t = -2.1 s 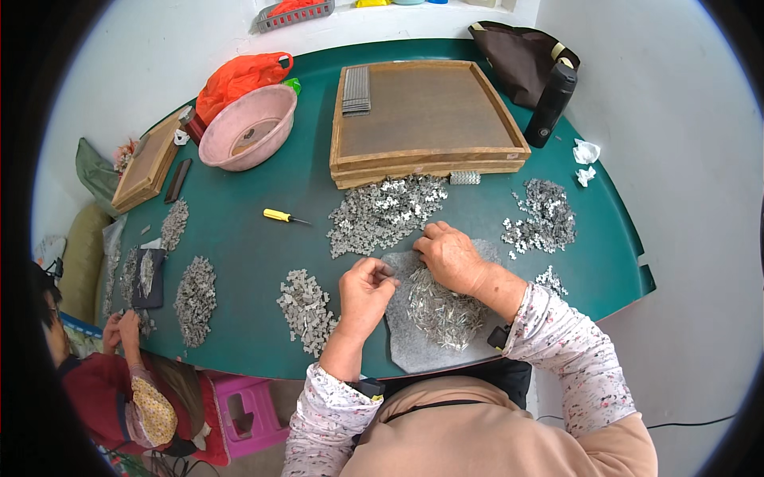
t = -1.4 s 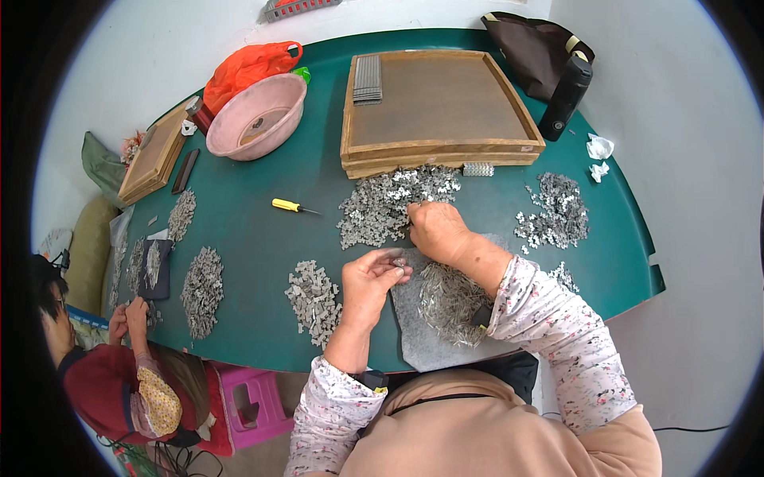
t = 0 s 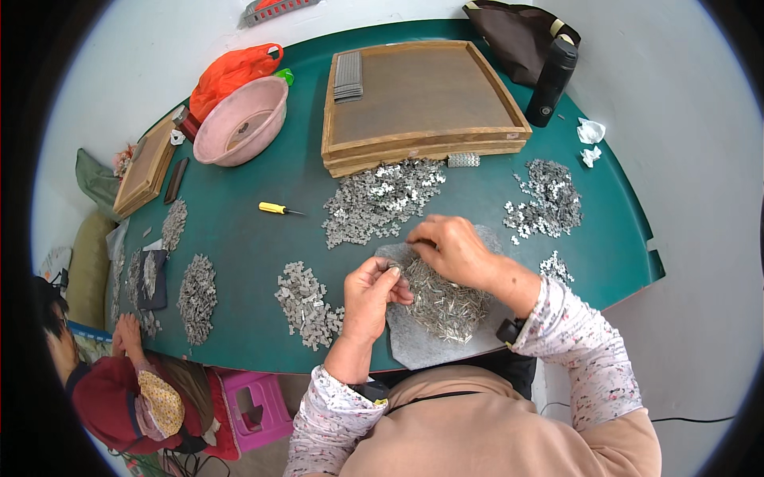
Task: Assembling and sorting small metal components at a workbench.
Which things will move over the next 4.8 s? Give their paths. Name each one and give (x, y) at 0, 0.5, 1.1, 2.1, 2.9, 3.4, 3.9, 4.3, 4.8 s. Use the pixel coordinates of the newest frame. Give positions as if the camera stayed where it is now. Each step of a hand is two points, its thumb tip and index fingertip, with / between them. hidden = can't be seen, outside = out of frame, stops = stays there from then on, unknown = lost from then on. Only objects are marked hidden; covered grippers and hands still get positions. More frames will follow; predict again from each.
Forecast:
metal watch band segment: (393, 267) (387, 269) (388, 268) (392, 264) (383, 270) (379, 268) (392, 268) (401, 267) (421, 275)
left hand: (396, 268)/(400, 269) (393, 269)/(394, 270) (391, 268)/(394, 268) (389, 265)/(393, 264) (389, 273)/(392, 269) (383, 272)/(385, 270) (397, 270)/(401, 270) (405, 269)/(408, 268) (425, 277)/(429, 277)
right hand: (420, 247)/(414, 242) (399, 234)/(398, 225) (437, 240)/(431, 236) (409, 268)/(399, 257) (406, 230)/(404, 223) (409, 231)/(401, 219) (452, 236)/(447, 232) (452, 236)/(447, 229) (443, 280)/(430, 265)

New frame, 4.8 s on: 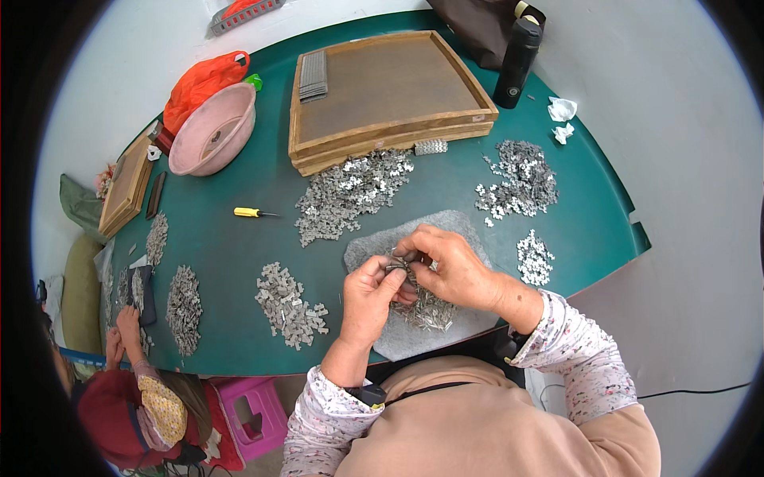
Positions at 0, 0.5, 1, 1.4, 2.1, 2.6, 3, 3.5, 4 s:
metal watch band segment: (394, 265) (398, 269) (400, 269) (406, 271) (413, 276) (413, 282) (413, 284) (417, 280) (398, 273)
left hand: (399, 267)/(403, 267) (407, 271)/(412, 268) (404, 271)/(412, 269) (411, 273)/(420, 275) (417, 278)/(424, 275) (418, 284)/(424, 283) (415, 284)/(425, 284) (421, 281)/(432, 284) (405, 274)/(412, 277)
right hand: (416, 268)/(401, 254) (463, 247)/(454, 237) (462, 238)/(458, 235) (462, 241)/(459, 233) (430, 270)/(429, 265) (430, 279)/(427, 270) (431, 289)/(427, 276) (430, 294)/(428, 274) (457, 232)/(452, 224)

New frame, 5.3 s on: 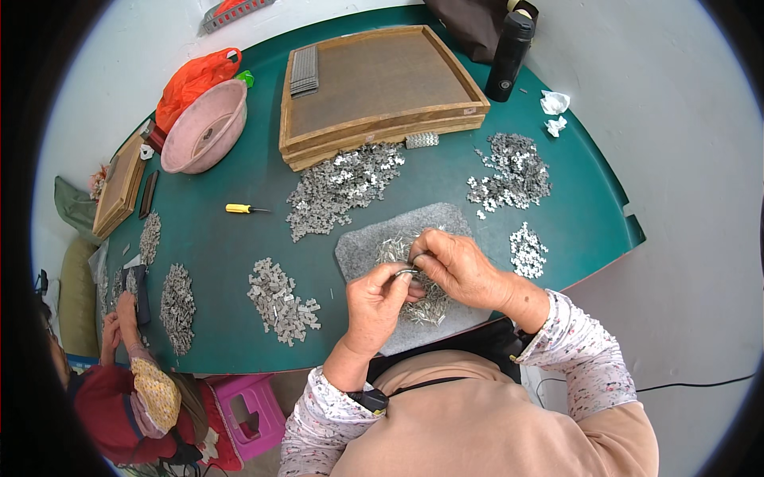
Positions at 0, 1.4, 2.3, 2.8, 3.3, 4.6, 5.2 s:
metal watch band segment: (403, 272) (412, 276) (401, 273) (410, 276) (408, 276) (388, 263) (388, 266)
left hand: (407, 273)/(415, 271) (411, 280)/(419, 284) (402, 276)/(414, 274) (414, 278)/(425, 284) (413, 279)/(424, 286) (384, 263)/(398, 275) (382, 267)/(396, 281)
right hand: (419, 263)/(419, 254) (424, 283)/(423, 263) (435, 239)/(430, 229) (419, 267)/(418, 262) (419, 273)/(418, 264) (395, 283)/(391, 256) (395, 286)/(391, 260)

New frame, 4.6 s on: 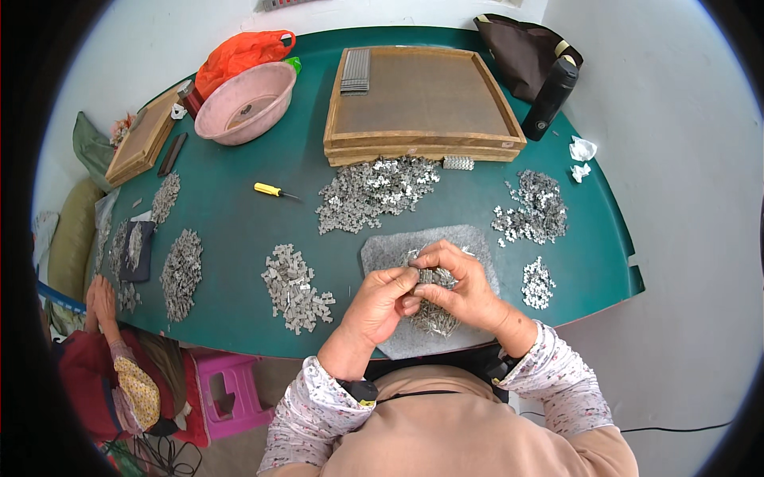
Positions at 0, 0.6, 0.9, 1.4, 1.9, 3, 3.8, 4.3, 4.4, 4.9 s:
metal watch band segment: (414, 271) (413, 274) (409, 279) (357, 262) (360, 262) (408, 278) (413, 278) (412, 277) (413, 277) (420, 280)
left hand: (410, 270)/(421, 284) (408, 273)/(418, 289) (410, 276)/(414, 293) (334, 251)/(358, 264) (356, 259)/(367, 263) (417, 282)/(421, 283) (420, 280)/(426, 282) (415, 281)/(423, 278) (419, 281)/(425, 278) (427, 285)/(434, 280)
right hand: (418, 290)/(419, 264) (416, 293)/(417, 269) (412, 299)/(412, 272) (382, 226)/(388, 218) (385, 237)/(384, 222) (476, 258)/(473, 249) (454, 247)/(453, 243) (457, 252)/(454, 243) (454, 258)/(451, 249) (446, 271)/(442, 268)

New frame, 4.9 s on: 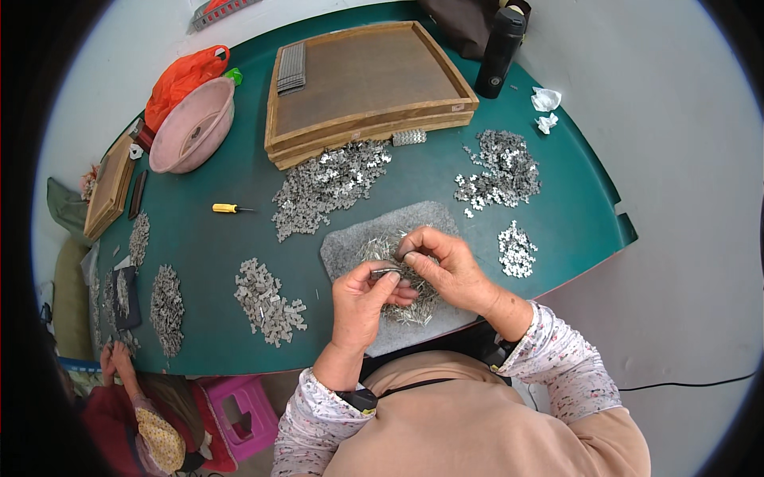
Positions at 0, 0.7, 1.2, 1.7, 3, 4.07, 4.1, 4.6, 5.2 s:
metal watch band segment: (384, 271) (387, 276) (384, 275) (371, 268) (388, 263) (365, 267) (366, 267) (371, 269) (384, 273)
left hand: (393, 275)/(399, 268) (395, 277)/(400, 271) (394, 276)/(398, 271) (378, 269)/(383, 263) (395, 263)/(401, 258) (376, 267)/(380, 264) (375, 267)/(379, 265) (383, 270)/(385, 268) (397, 273)/(401, 268)
right hand: (408, 257)/(404, 254) (405, 265)/(403, 262) (402, 269)/(401, 261) (393, 287)/(388, 264) (417, 261)/(415, 253) (467, 207)/(460, 202) (469, 208)/(462, 204) (470, 218)/(465, 216) (447, 233)/(447, 226)

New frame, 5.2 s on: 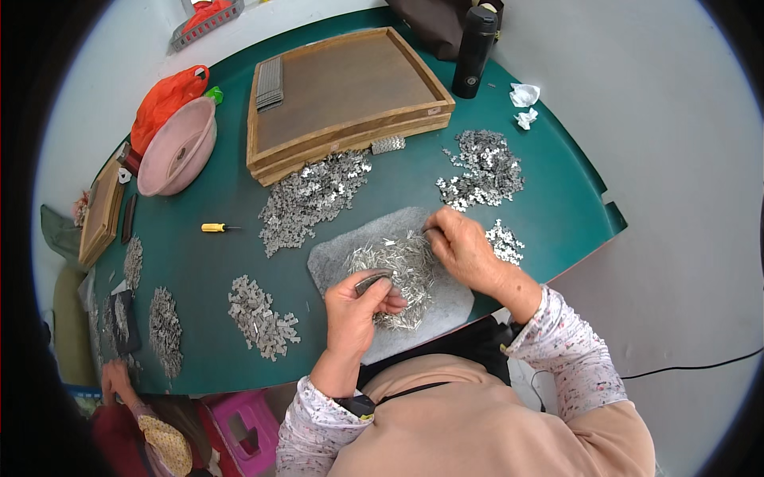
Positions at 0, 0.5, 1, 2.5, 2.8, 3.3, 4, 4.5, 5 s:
metal watch band segment: (372, 280) (375, 279) (365, 278) (391, 290) (383, 286) (357, 268) (348, 255) stops
left hand: (385, 280)/(389, 275) (385, 277)/(391, 271) (379, 277)/(384, 273) (401, 292)/(407, 284) (393, 288)/(400, 282) (371, 266)/(378, 266) (362, 251)/(366, 251) unknown
right hand: (432, 237)/(432, 230) (404, 273)/(401, 264) (455, 255)/(447, 248) (415, 281)/(418, 274) (406, 292)/(404, 280) (416, 240)/(411, 230) (417, 237)/(411, 231) (404, 233)/(395, 224) (400, 238)/(393, 230)

